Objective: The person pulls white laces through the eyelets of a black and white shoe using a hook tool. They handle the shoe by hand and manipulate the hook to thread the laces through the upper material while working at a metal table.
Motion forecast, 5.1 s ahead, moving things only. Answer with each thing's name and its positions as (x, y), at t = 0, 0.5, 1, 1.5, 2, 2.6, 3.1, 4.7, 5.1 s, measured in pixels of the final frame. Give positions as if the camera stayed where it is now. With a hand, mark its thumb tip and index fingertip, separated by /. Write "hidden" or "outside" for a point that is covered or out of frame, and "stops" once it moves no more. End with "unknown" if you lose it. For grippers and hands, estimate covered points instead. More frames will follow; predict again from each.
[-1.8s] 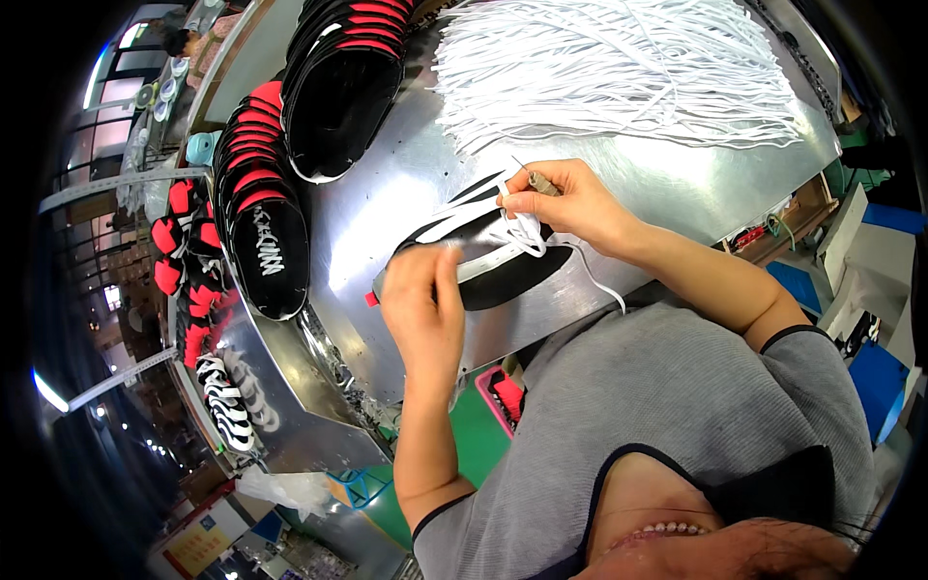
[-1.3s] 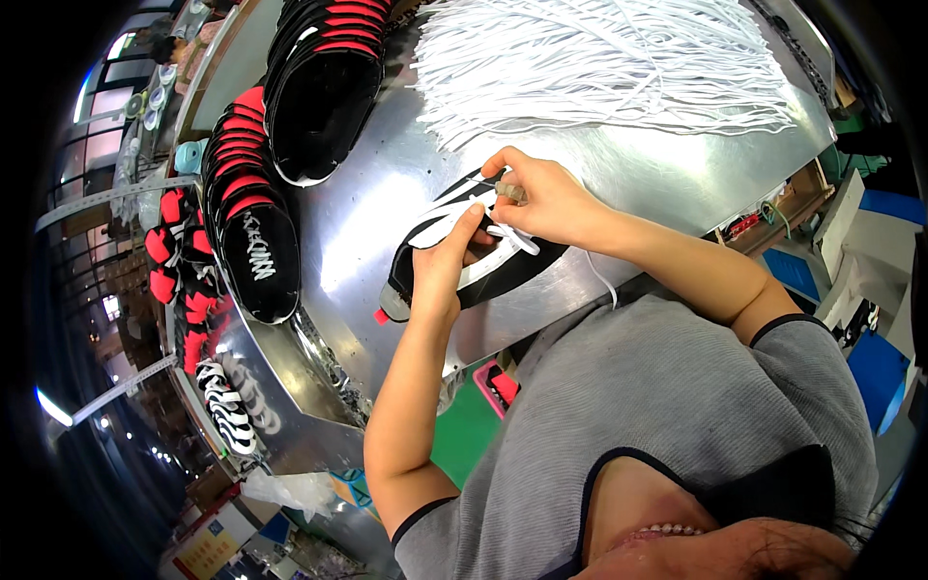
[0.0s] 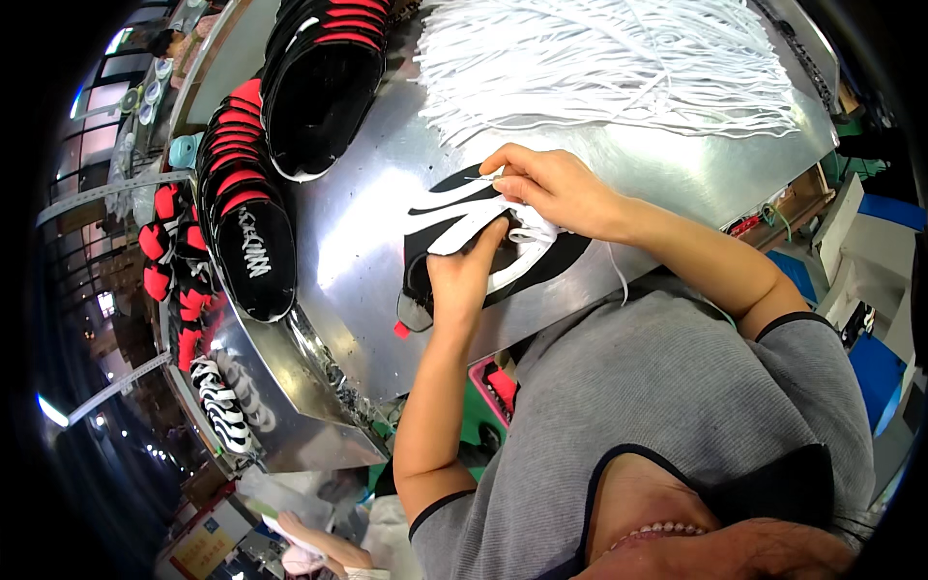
black and white shoe upper: (490, 241) (499, 240) (493, 236) (497, 222) (498, 214) (504, 233) (505, 227) (506, 236) (498, 234)
lacing hook tool: (500, 178) (506, 154) (541, 231) (551, 234) (549, 230) (527, 217) hidden hidden hidden
white shoelace: (531, 232) (425, 263) (516, 227) (519, 206) (521, 203) (517, 211) (540, 202) (536, 205) (526, 196)
left hand: (503, 215)/(495, 204) (232, 463)/(230, 461) (519, 256)/(505, 261) (519, 242)/(498, 235) (524, 242)/(508, 229) (545, 254)/(529, 251) (542, 262)/(527, 258) (491, 226)/(461, 209) (512, 257)/(457, 220)
right hand: (500, 182)/(489, 171) (500, 167)/(502, 147) (546, 229)/(531, 205) (555, 236)/(546, 213) (554, 233)/(548, 205) (528, 218)/(524, 216) (515, 129)/(515, 127) (561, 157)/(560, 153) (569, 196)/(561, 170)

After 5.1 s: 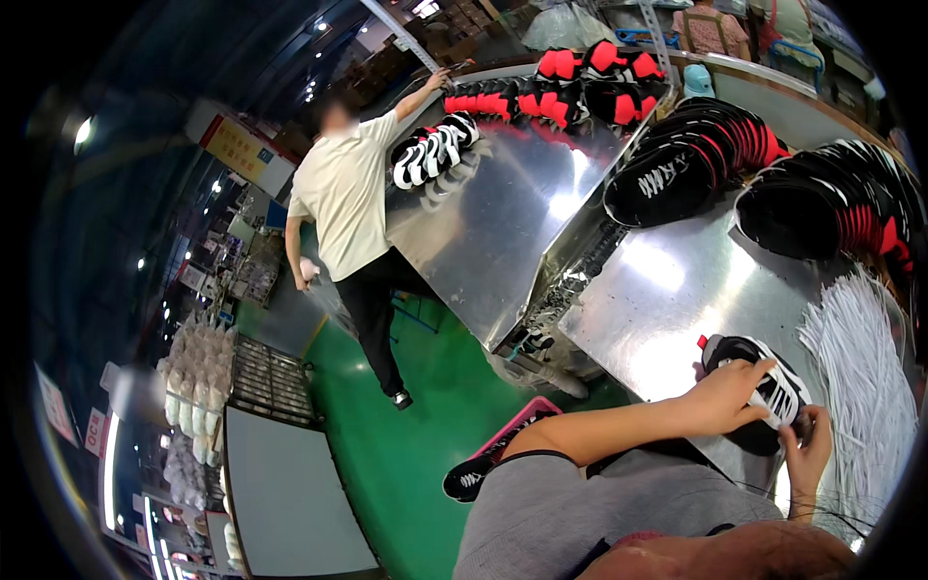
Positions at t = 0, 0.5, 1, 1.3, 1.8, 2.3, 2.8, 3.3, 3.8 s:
black and white shoe upper: (757, 391) (779, 359) (780, 374) (769, 378) (765, 382) (772, 386) (762, 387) (748, 397) (757, 401)
lacing hook tool: hidden (744, 493) (754, 475) (813, 403) (813, 393) (788, 424) (821, 442) (767, 397) hidden
white shoelace: (779, 399) (788, 367) (785, 401) (800, 388) (797, 387) (791, 382) (779, 391) (751, 425) (813, 415)
left hand: (756, 409)/(768, 360) (770, 384)/(767, 368) (766, 400)/(776, 381) (764, 407)/(773, 383) (773, 405)/(767, 391) (775, 406)/(770, 391) (757, 410)/(759, 404) (746, 414)/(750, 412) (745, 428)/(751, 421)
right hand: (787, 427)/(802, 413) (744, 491)/(748, 486) (745, 467)/(746, 464) (803, 398)/(802, 396) (808, 389)/(816, 377) (787, 425)/(789, 426) (816, 441)/(823, 430) (763, 413)/(769, 402) (904, 376)/(906, 360)

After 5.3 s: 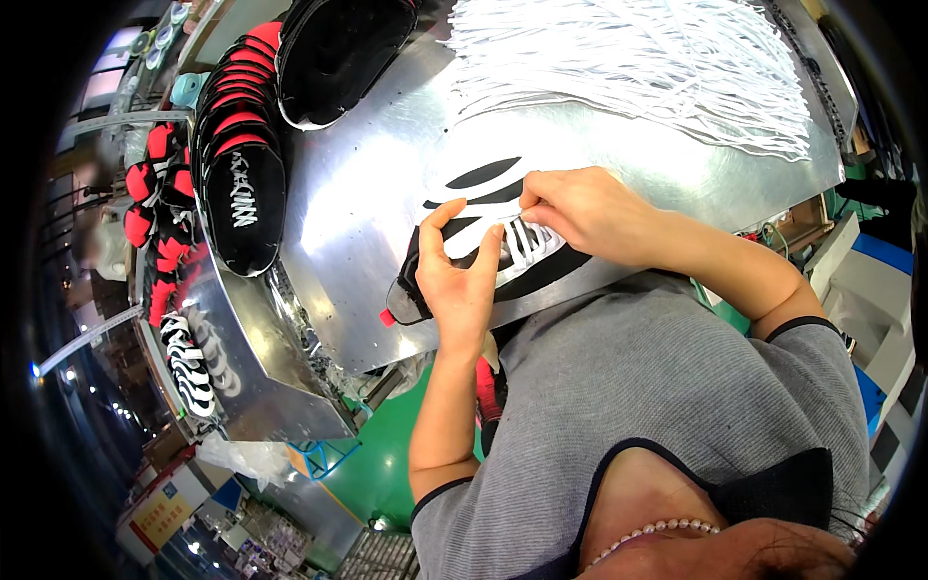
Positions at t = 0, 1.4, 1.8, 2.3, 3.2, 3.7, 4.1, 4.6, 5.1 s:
black and white shoe upper: (496, 239) (504, 216) (504, 219) (500, 209) (495, 204) (497, 205) (498, 202) (512, 203) (528, 236)
lacing hook tool: (525, 213) (530, 175) (517, 193) (541, 278) (539, 196) (562, 227) (561, 228) (552, 227) (555, 165)
white shoelace: (525, 241) (525, 207) (522, 220) (511, 231) (512, 194) (519, 185) (521, 185) (527, 189) (558, 223)
left hand: (506, 228)/(468, 209) (510, 206)/(463, 177) (505, 226)/(471, 190) (479, 208)/(459, 189) (517, 245)/(496, 228) (523, 232)/(497, 221) (525, 234)/(506, 224) (539, 243)/(525, 223) (546, 275)/(526, 266)
right hand: (533, 218)/(540, 210) (524, 187)/(521, 171) (522, 201)/(506, 186) (530, 291)/(533, 289) (515, 211)/(520, 208) (557, 236)/(567, 221) (561, 235)/(572, 228) (544, 227)/(556, 227) (553, 171)/(550, 154)

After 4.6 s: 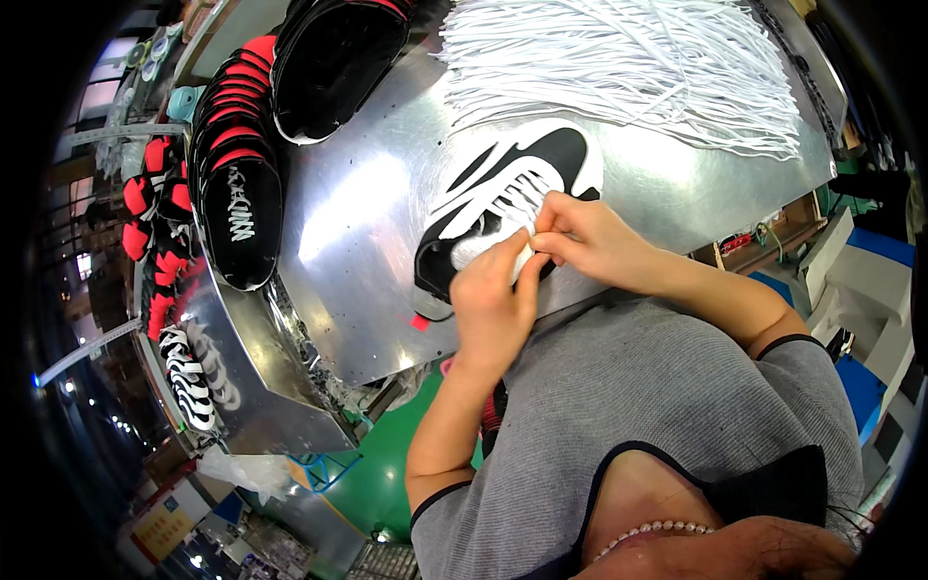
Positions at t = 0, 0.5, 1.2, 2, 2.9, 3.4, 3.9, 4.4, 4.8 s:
black and white shoe upper: (505, 215) (522, 247) (384, 290) (250, 233) stops
black and white shoe upper: (338, 72) (338, 72) (338, 72) (335, 67) (347, 286) (389, 275) (405, 247) (416, 248) (414, 261)
lacing hook tool: (545, 236) (546, 175) (485, 158) (490, 104) (588, 175) (474, 211) (474, 198) (494, 224) (495, 215)
white shoelace: (519, 200) (551, 232) (448, 249) (246, 222) stops
white shoelace: hidden hidden hidden hidden (563, 189) (517, 248) (487, 236) (494, 255) (484, 255)
left hand: (532, 252)/(518, 233) (541, 285)/(520, 276) (329, 339)/(320, 288) (334, 136)/(302, 135) (426, 209)/(408, 199) (390, 291)/(375, 291) (411, 215)/(451, 208) (444, 223)/(457, 215) (452, 229)/(462, 216)
right hand: (537, 237)/(549, 236) (545, 181)/(541, 165) (468, 167)/(460, 150) (480, 121)/(474, 112) (570, 189)/(566, 189) (460, 228)/(459, 231) (452, 214)/(455, 217) (477, 237)/(483, 236) (494, 218)/(496, 215)

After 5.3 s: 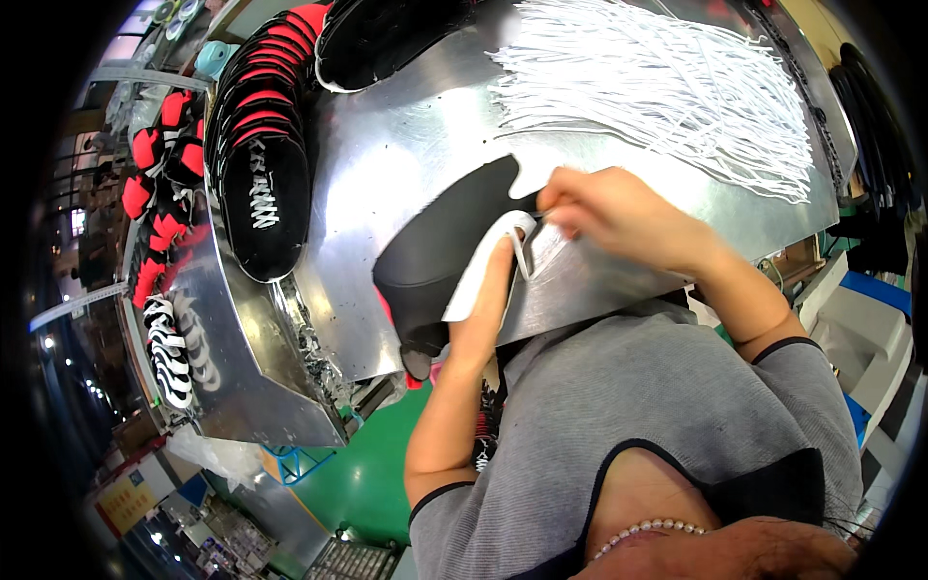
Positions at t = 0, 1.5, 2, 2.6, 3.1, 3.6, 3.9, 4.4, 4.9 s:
black and white shoe upper: (452, 261) (364, 159) (487, 213) (489, 207) (490, 203) (492, 205) (498, 220) (503, 218) (459, 193)
lacing hook tool: (551, 212) (674, 304) (566, 129) (577, 196) (560, 203) (561, 204) (551, 207) (614, 222) (664, 175)
white shoelace: (522, 254) (545, 255) (557, 189) (531, 186) (526, 180) (522, 178) (527, 180) (562, 214) (569, 205)
left hand: (503, 242)/(506, 227) (397, 237)/(380, 212) (532, 215)/(516, 201) (523, 175)/(512, 181) (536, 200)/(519, 204) (530, 193)/(511, 205) (529, 224)/(523, 202) (527, 250)/(545, 223) (485, 233)/(501, 213)
right hand: (556, 211)/(556, 191) (655, 318)/(664, 310) (541, 142)/(552, 163) (572, 196)/(575, 193) (564, 205)/(573, 202) (567, 207)/(574, 203) (554, 210)/(563, 203) (613, 239)/(612, 215) (647, 190)/(650, 176)

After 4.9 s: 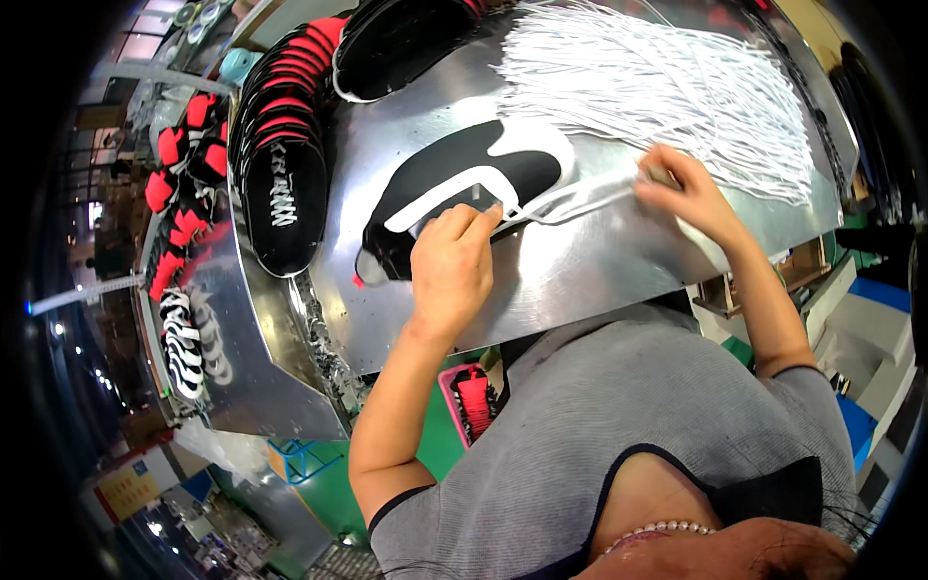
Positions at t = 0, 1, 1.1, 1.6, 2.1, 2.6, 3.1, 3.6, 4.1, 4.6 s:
black and white shoe upper: (461, 196) (495, 197) (497, 196) (516, 220) (564, 202) (557, 173) (546, 175) (552, 172) (526, 199) (531, 204)
lacing hook tool: (657, 177) (616, 165) (616, 165) (621, 178) (681, 163) (667, 154) (558, 200) (654, 177) (603, 167) (586, 198)
white shoelace: (566, 207) (552, 242) (554, 242) (555, 257) (411, 252) (580, 190) (545, 217) (595, 193) (577, 194) (571, 223)
left hand: (486, 233)/(500, 214) (509, 208)/(509, 211) (510, 206)/(509, 209) (504, 226)/(495, 227) (264, 301)/(262, 307) (555, 159)/(551, 156) (520, 215)/(513, 215) (568, 173)/(563, 168) (544, 152)/(552, 197) (551, 190)/(561, 211)
right hand: (639, 192)/(643, 179) (579, 183)/(607, 171) (579, 183)/(608, 171) (585, 198)/(611, 187) (648, 173)/(669, 175) (633, 161)/(626, 146) (552, 197)/(543, 180) (625, 185)/(614, 168) (577, 171)/(575, 159) (572, 204)/(576, 178)

